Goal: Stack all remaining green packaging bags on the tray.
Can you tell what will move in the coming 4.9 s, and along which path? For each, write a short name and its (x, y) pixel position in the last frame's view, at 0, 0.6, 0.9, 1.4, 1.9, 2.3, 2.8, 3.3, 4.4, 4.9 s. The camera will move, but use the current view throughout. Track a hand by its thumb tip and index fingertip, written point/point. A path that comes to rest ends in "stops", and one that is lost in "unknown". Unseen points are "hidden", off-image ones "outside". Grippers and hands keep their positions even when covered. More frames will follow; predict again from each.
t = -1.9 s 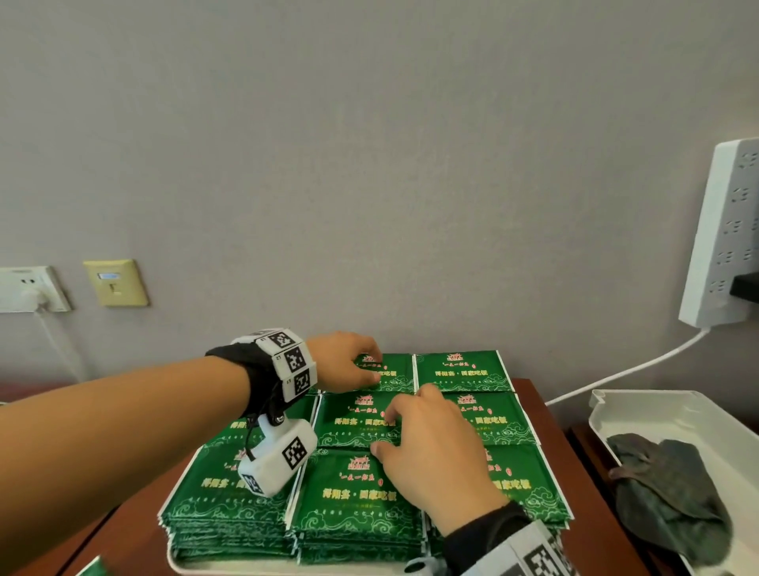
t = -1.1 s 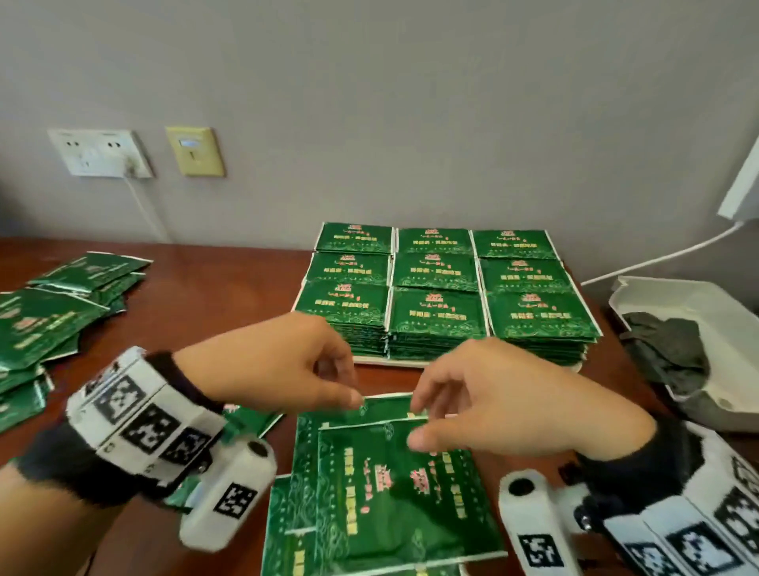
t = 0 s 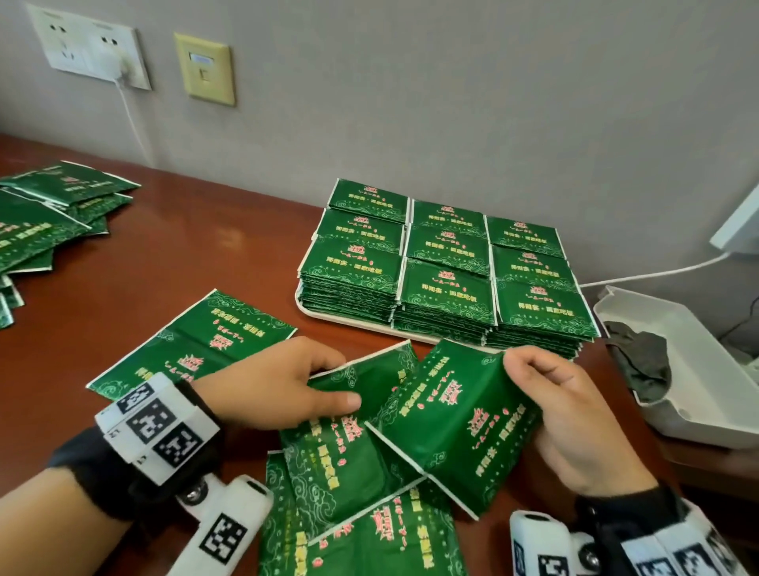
green packaging bag: (460, 422) (501, 412) (450, 439) (545, 248) (531, 263) (521, 270) (524, 262) (533, 265) stops
green packaging bag: (344, 439) (359, 373) (354, 389) (374, 206) (358, 222) (372, 229) (372, 227) (365, 224) stops
green packaging bag: (196, 347) (196, 347) (196, 347) (196, 347) (196, 347) (196, 347) (196, 347) (196, 347) (252, 379) (242, 333)
green packaging bag: (374, 537) (374, 537) (374, 537) (374, 537) (374, 537) (374, 537) (374, 537) (374, 537) (407, 410) (452, 417)
left hand: (364, 403)/(354, 403) (341, 305)/(348, 324) (340, 353)/(324, 323) (352, 208)/(369, 185) (346, 237)/(342, 217) (379, 241)/(352, 211) (384, 236)/(356, 210) (240, 326)/(208, 285) (210, 387)/(253, 326) (237, 319)/(228, 305)
right hand: (506, 361)/(492, 375) (534, 337)/(513, 359) (465, 399)/(475, 365) (577, 252)/(589, 227) (556, 262)/(564, 246) (530, 271)/(549, 257) (527, 256)/(546, 239) (348, 478)/(333, 400) (435, 387)/(435, 378) (469, 383)/(482, 399)

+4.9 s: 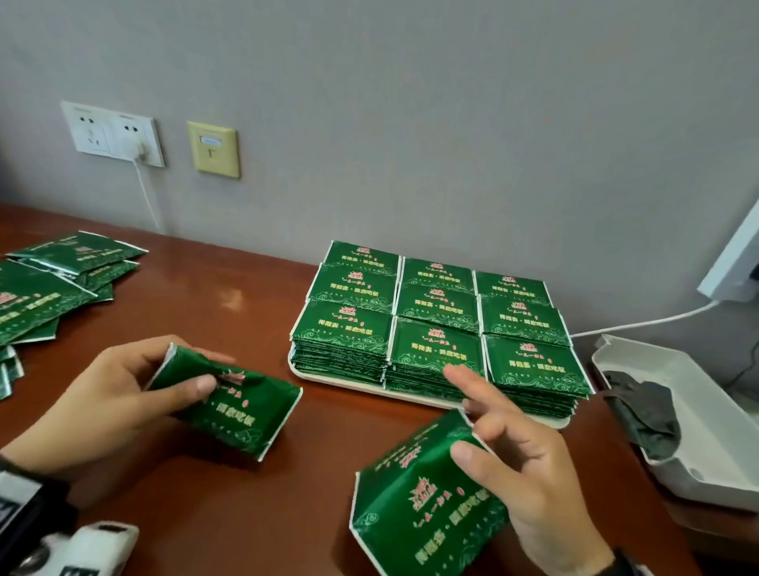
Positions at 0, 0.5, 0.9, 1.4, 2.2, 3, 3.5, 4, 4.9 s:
green packaging bag: (231, 401) (250, 434) (335, 309) (352, 322) (354, 326) (345, 323) stops
green packaging bag: (427, 499) (416, 497) (452, 335) (438, 339) (432, 342) (440, 345) stops
green packaging bag: outside outside outside outside outside outside outside outside (133, 428)
green packaging bag: (30, 299) (30, 299) (30, 299) (30, 299) (30, 299) (30, 299) (17, 304) (10, 317) (240, 468)
pile of green packaging bags: outside outside outside outside outside outside (18, 383) (2, 395) (139, 521)
left hand: (225, 389)/(218, 374) (230, 447)/(255, 399) (317, 309)/(327, 290) (351, 323)/(341, 298) (359, 353)/(346, 305) (147, 309)/(140, 308) outside outside (8, 536)/(78, 435)
right hand: (453, 454)/(468, 470) (426, 485)/(430, 461) (476, 338)/(472, 328) (415, 359)/(454, 327) (417, 364)/(442, 324) (157, 321)/(179, 277) outside outside outside/(174, 491)

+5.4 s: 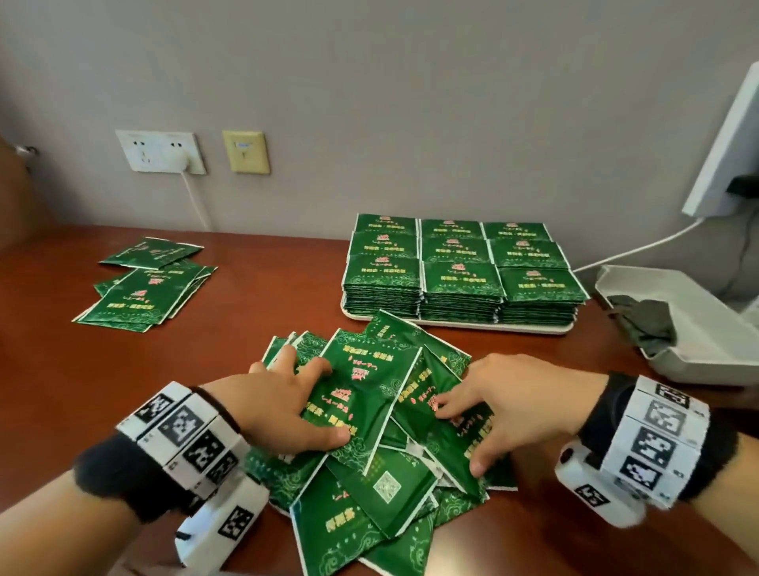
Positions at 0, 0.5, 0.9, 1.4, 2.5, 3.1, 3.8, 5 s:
green packaging bag: (356, 392) (377, 359) (355, 343) (357, 322) (368, 333) (425, 198) (520, 221) (518, 229)
green packaging bag: (448, 422) (472, 412) (477, 371) (479, 367) (484, 377) (536, 262) (541, 282) (534, 275)
pile of green packaging bags: (362, 469) (382, 446) stops
left hand: (352, 442)/(333, 372) (364, 392)/(322, 355) (345, 352)/(347, 336) (335, 334)/(336, 305) (362, 326)/(353, 329) (395, 205)/(409, 191) (505, 218)/(504, 205) (493, 241)/(492, 236)
right hand: (467, 474)/(427, 409) (475, 435)/(478, 375) (485, 338)/(489, 334) (493, 348)/(491, 305) (492, 385)/(498, 351) (559, 251)/(558, 242) (546, 299)/(576, 271) (517, 287)/(538, 264)

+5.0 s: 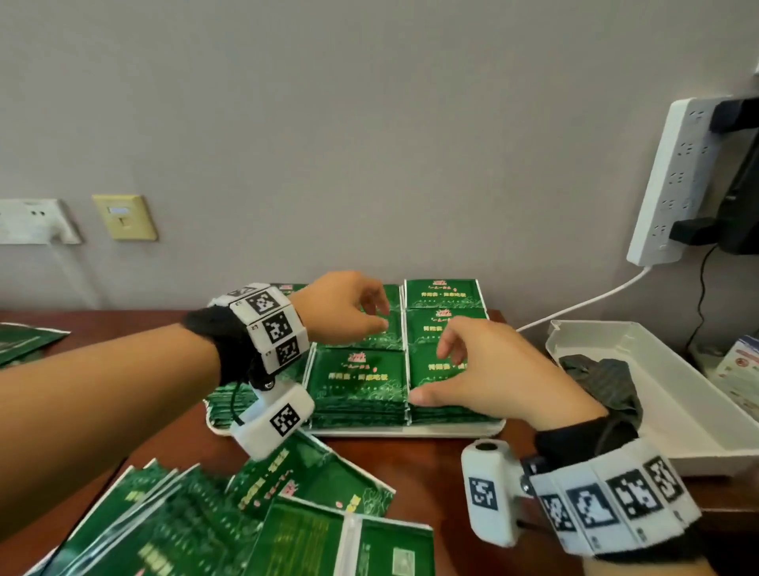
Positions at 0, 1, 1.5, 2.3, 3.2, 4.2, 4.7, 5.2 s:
green packaging bag: (172, 540) outside (120, 575) (123, 560) (169, 518) (248, 277) (274, 288) (287, 291)
green packaging bag: (344, 546) (347, 554) (342, 506) (344, 505) (335, 475) (378, 285) (356, 286) (347, 290)
left hand: (389, 324)/(390, 317) (147, 566)/(140, 546) (155, 447)/(157, 442) (148, 495)/(160, 424) (168, 511)/(192, 461) (219, 290)/(231, 272) (249, 294)/(256, 284) (277, 290)/(279, 279)
right hand: (402, 401)/(437, 360) (363, 521)/(362, 503) (368, 504)/(349, 461) (364, 530)/(370, 474) (366, 505)/(381, 444) (400, 288)/(401, 274) (371, 280)/(376, 273) (335, 301)/(345, 293)

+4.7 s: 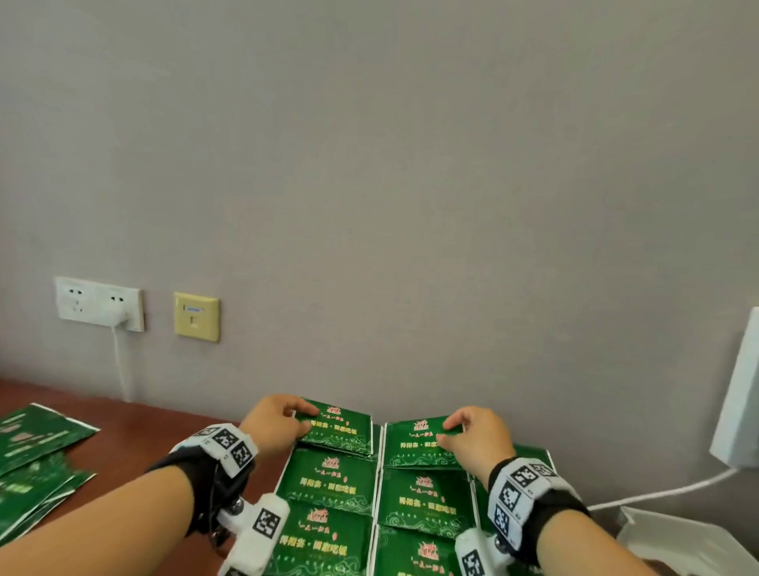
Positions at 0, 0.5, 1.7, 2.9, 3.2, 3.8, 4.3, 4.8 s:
left hand: (306, 427)/(316, 417) (338, 431)/(339, 414) outside outside outside outside outside outside
right hand: (438, 435)/(444, 428) (401, 458)/(406, 444) outside outside outside outside outside outside

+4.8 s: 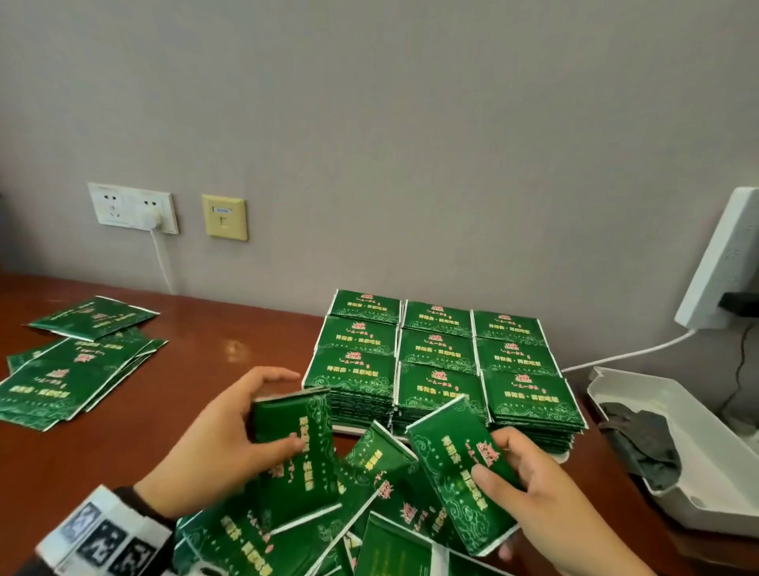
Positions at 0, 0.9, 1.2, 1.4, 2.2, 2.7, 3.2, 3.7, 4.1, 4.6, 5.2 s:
green packaging bag: (294, 457) (442, 345) (434, 351) (444, 349) (438, 345) stops
green packaging bag: (465, 475) (526, 319) (510, 327) (507, 326) (508, 326) (508, 326) (508, 326) (508, 326) (508, 326) (508, 326) hidden
green packaging bag: (255, 534) (255, 534) (255, 534) (255, 534) (255, 534) (291, 529) (275, 504) (310, 489) (292, 434) (305, 468) (335, 288)
green packaging bag: (421, 555) (421, 555) (421, 555) (421, 555) (421, 555) outside (456, 503) (440, 519) (445, 501) (441, 502) (458, 297)
left hand: (302, 454)/(302, 385) (447, 333)/(453, 316) (444, 331)/(442, 313) (461, 362)/(456, 333) (450, 386)/(445, 368) (291, 531)/(286, 445) (276, 447)/(270, 431) (276, 498)/(313, 455) (283, 405)/(265, 410) (285, 466)/(300, 447) (311, 295)/(319, 280)
right hand: (469, 475)/(471, 455) (537, 317)/(539, 300) (521, 323)/(530, 311) (513, 334)/(520, 314) (491, 365)/(499, 357) outside/(414, 528) (460, 499)/(451, 478) (486, 548)/(444, 511) (477, 520)/(472, 453) (463, 551)/(461, 520) (478, 306)/(476, 295)

